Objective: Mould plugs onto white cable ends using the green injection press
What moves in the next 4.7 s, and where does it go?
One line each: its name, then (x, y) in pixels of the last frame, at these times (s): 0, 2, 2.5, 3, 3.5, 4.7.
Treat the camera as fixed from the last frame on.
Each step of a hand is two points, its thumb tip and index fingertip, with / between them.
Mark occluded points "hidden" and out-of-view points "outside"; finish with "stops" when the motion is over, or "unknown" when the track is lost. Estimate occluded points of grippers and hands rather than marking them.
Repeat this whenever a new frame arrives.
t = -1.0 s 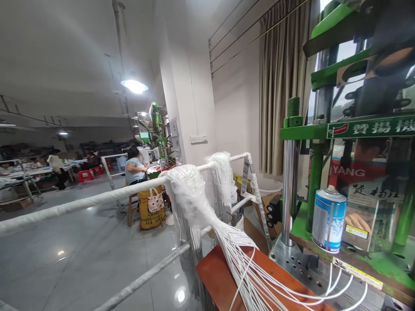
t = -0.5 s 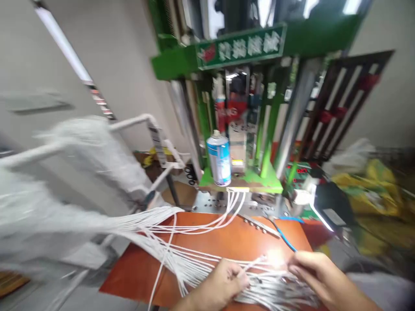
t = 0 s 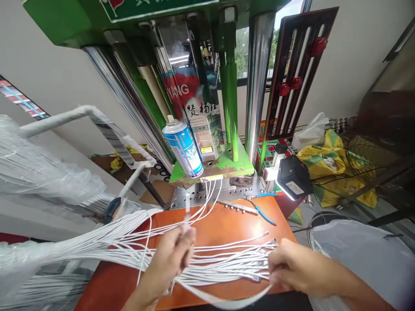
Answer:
metal plug-holder bar: (239, 207) (228, 211) stops
bunch of four white cables: (183, 255) (215, 240) (213, 240) (213, 237) (215, 237) (214, 243)
left hand: (201, 230)/(201, 245) (229, 215)/(227, 225) (227, 216)/(223, 222) (228, 214)/(223, 220) (226, 211)/(220, 216) (226, 215)/(218, 224)
right hand: (273, 277)/(281, 286) (238, 221)/(239, 227) (238, 221)/(239, 228) (239, 221)/(239, 227) (239, 221)/(240, 227) (239, 225)/(240, 230)

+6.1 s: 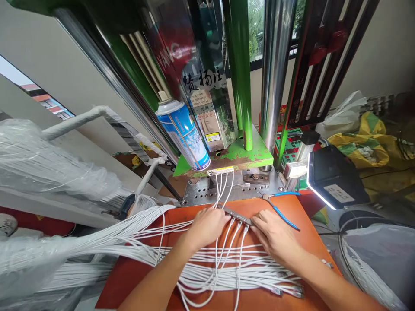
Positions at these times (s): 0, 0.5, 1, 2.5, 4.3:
bunch of four white cables: (221, 192) (219, 192) hidden (213, 264) hidden
bunch of four white cables: (228, 246) (232, 245) (232, 245) (232, 245) (221, 193)
left hand: (228, 215)/(224, 223) (227, 176)/(229, 181) unknown
right hand: (255, 228)/(256, 234) (233, 158)/(233, 161) (243, 165)/(241, 168) (375, 242)/(370, 237) (233, 164)/(232, 162)

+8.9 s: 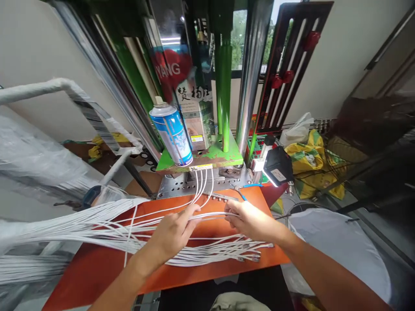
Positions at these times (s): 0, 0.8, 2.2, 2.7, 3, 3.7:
bunch of four white cables: (204, 216) (215, 253) (203, 229) (206, 228) stops
left hand: (195, 219)/(198, 221) (233, 224)/(231, 242) (215, 202)/(210, 211) (219, 201)/(213, 215) (216, 201)/(212, 211) (211, 202)/(206, 211)
right hand: (227, 217)/(230, 222) (228, 209)/(219, 211) (229, 207)/(229, 212) (226, 211)/(227, 216) (230, 207)/(230, 211) (230, 207)/(231, 212)

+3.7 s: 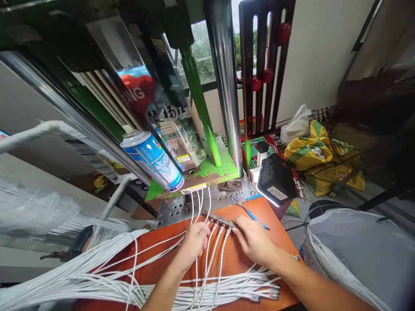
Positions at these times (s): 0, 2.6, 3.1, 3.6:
metal plug-holder bar: (222, 221) (210, 227) (210, 227) (220, 234)
bunch of four white cables: (211, 252) (211, 238) (211, 238) hidden

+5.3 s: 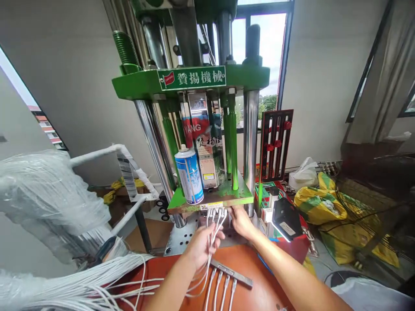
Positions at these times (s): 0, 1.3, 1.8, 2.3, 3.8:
metal plug-holder bar: (231, 273) (231, 273) (231, 273) (222, 268) hidden
bunch of four white cables: hidden hidden outside (160, 237) hidden
bunch of four white cables: (220, 294) (220, 294) (220, 294) (217, 309) (211, 242)
right hand: (229, 209)/(229, 213) (351, 288)/(363, 304) (271, 309)/outside (251, 291)/(240, 284) (217, 218)/(214, 214)

